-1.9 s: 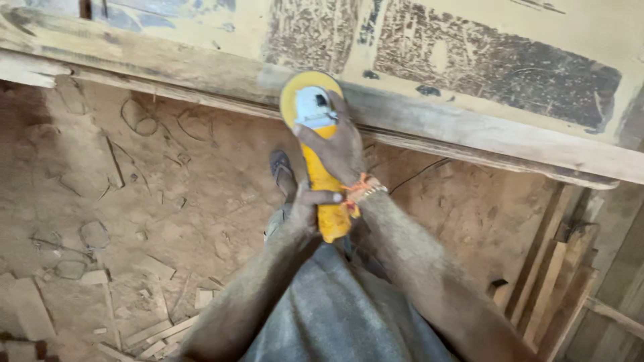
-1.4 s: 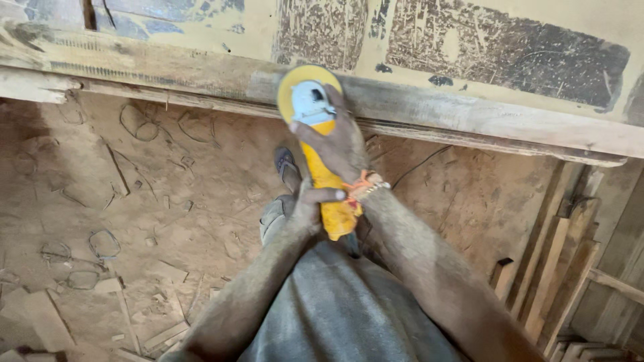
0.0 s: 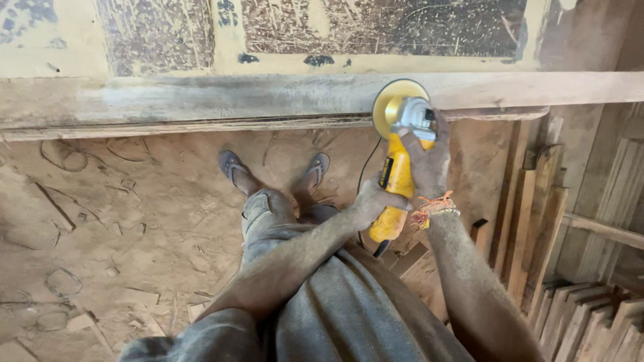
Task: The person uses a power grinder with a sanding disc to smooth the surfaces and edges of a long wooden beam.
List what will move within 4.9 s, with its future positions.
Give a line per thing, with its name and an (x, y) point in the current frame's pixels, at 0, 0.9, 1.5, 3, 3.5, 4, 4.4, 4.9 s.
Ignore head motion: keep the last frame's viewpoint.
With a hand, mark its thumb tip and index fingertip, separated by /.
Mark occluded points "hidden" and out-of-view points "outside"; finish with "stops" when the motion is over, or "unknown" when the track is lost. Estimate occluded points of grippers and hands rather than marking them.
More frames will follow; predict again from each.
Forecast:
yellow angle grinder: (399, 161) (261, 146) (111, 150) (336, 147) (424, 154) (388, 155) (304, 154) (173, 153)
left hand: (409, 207)/(408, 187) (287, 191)/(288, 166) (153, 188)/(163, 167) (349, 192)/(352, 170) (428, 199)/(430, 179) (397, 199)/(399, 183) (325, 195)/(324, 170) (209, 191)/(212, 167)
right hand: (399, 129)/(434, 109) (236, 114)/(241, 76) (54, 121)/(49, 74) (327, 112)/(343, 80) (429, 117)/(452, 93) (382, 120)/(397, 93) (284, 121)/(293, 86) (133, 124)/(131, 83)

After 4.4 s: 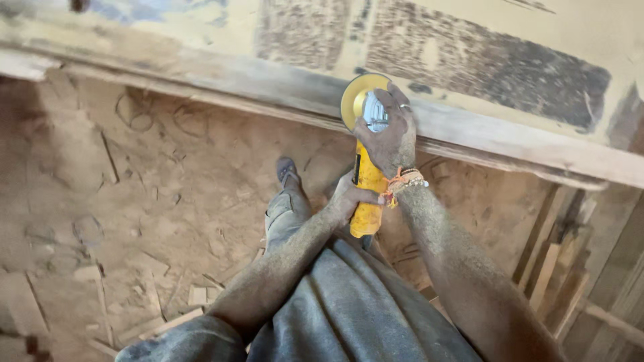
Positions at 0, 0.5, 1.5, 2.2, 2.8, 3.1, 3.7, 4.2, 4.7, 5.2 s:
yellow angle grinder: (369, 156) (256, 129) (338, 158) (376, 155) (164, 176) (145, 212) (203, 171) (237, 165) (246, 149) (292, 153)
long wooden beam: (415, 116) (415, 116) (415, 116) (415, 116) (371, 126) (352, 118) (342, 113) (340, 118) (356, 103) (371, 102)
left hand: (380, 199)/(381, 176) (279, 171)/(284, 149) (353, 205)/(353, 182) (381, 209)/(380, 181) (232, 227)/(220, 187) (219, 251)/(203, 210) (260, 221)/(256, 189) (285, 215)/(280, 183) (289, 211)/(289, 181) (325, 207)/(325, 183)
right hand: (361, 122)/(377, 91) (230, 94)/(239, 57) (324, 129)/(337, 96) (457, 139)/(481, 122) (321, 134)/(328, 92) (352, 139)/(354, 99) (459, 164)/(476, 119) (391, 151)/(391, 115) (409, 140)/(415, 107) (424, 141)/(423, 111)

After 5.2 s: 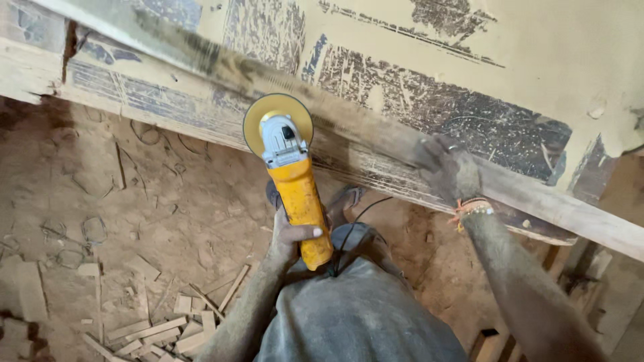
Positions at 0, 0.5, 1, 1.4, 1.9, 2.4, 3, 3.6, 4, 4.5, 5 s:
yellow angle grinder: (290, 178) (330, 163) (380, 177) (323, 157) (324, 160) (400, 180) (320, 159) (131, 101) (79, 85) (140, 111) (225, 146)
long wooden beam: (374, 133) (372, 139) (389, 143) stops
left hand: (315, 230)/(318, 208) (345, 212)/(344, 187) (379, 224)/(389, 202) (331, 200)/(338, 182) (333, 199)/(338, 184) (400, 218)/(405, 205) (327, 201)/(336, 184) (147, 138)/(163, 114) (119, 118)/(131, 98) (164, 150)/(180, 129) (233, 187)/(249, 165)
right hand: (422, 173)/(422, 144) (390, 168)/(414, 131) (372, 147)/(396, 122) (310, 123)/(326, 97) (310, 128)/(330, 102) (404, 145)/(426, 125) (317, 125)/(336, 100) (93, 75)/(139, 39) (22, 64)/(54, 16) (91, 84)/(137, 45) (200, 117)/(243, 84)

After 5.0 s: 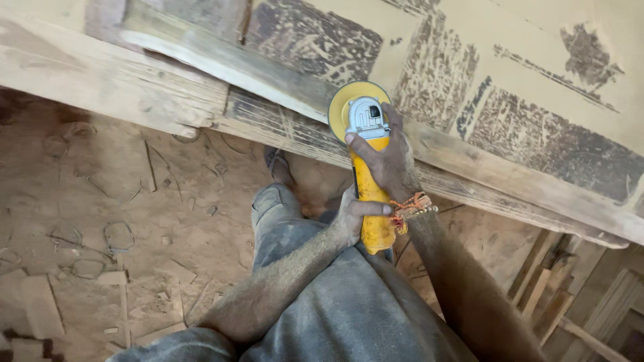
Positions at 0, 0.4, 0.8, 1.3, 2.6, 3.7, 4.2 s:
yellow angle grinder: (369, 166) (416, 182) (408, 183) (322, 153) (474, 207) (334, 145) (356, 157)
left hand: (384, 208)/(387, 184) (427, 226)/(428, 209) (422, 227)/(422, 203) (350, 191)/(350, 168) (481, 246)/(478, 233) (358, 181)/(358, 162) (376, 195)/(377, 172)
right hand: (350, 138)/(386, 106) (408, 158)/(435, 133) (400, 166)/(426, 137) (290, 135)/(316, 85) (475, 183)/(501, 163) (308, 119)/(333, 76) (332, 131)/(361, 89)

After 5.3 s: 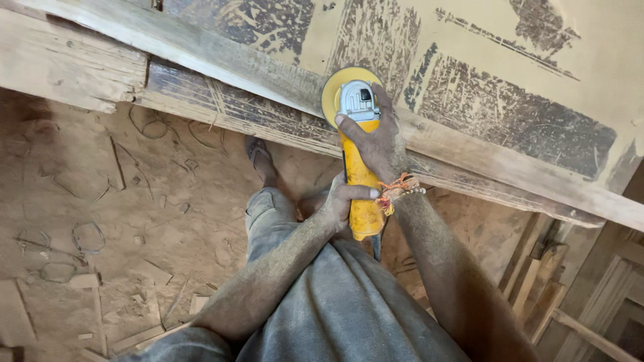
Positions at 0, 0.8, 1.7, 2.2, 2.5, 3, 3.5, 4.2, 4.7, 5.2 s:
yellow angle grinder: (360, 152) (431, 180) (494, 186) (405, 161) (344, 145) (274, 128) (288, 134) (336, 150) (357, 158) (369, 163)
left hand: (373, 192)/(378, 171) (437, 221)/(439, 204) (499, 228)/(496, 212) (417, 206)/(417, 188) (365, 193)/(364, 175) (304, 171)/(306, 154) (314, 177)/(316, 159) (356, 193)/(354, 174) (376, 200)/(375, 183) (385, 205)/(383, 189)
right hand: (340, 121)/(376, 87) (425, 150)/(455, 126) (504, 155)/(528, 136) (402, 130)/(417, 103) (331, 116)/(339, 84) (243, 98)/(245, 57) (259, 104)/(264, 66) (318, 120)/(325, 87) (343, 127)/(352, 98) (357, 131)/(366, 103)

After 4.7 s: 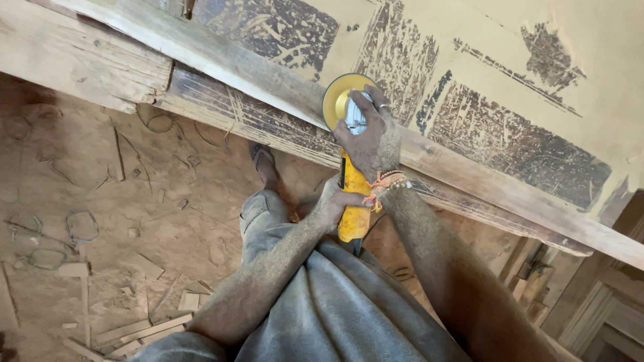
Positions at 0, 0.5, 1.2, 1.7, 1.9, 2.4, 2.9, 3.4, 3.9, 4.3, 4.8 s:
yellow angle grinder: (354, 157) (365, 163) (364, 162) (293, 136) (257, 126) (256, 133) (322, 154) (363, 174) (395, 185) (422, 190) (360, 172)
left hand: (369, 201)/(369, 184) (378, 207)/(377, 190) (379, 206)/(378, 191) (315, 181)/(317, 161) (283, 169)/(287, 152) (277, 171)/(282, 158) (337, 193)/(338, 178) (373, 212)/(372, 194) (404, 220)/(404, 206) (428, 229)/(429, 215) (371, 213)/(376, 190)
right hand: (343, 123)/(354, 95) (356, 129)/(368, 101) (355, 129)/(367, 100) (270, 104)/(274, 70) (224, 99)/(225, 59) (221, 100)/(226, 59) (300, 119)/(309, 88) (351, 143)/(362, 114) (388, 151)/(402, 128) (423, 158)/(440, 135) (346, 146)/(382, 116)

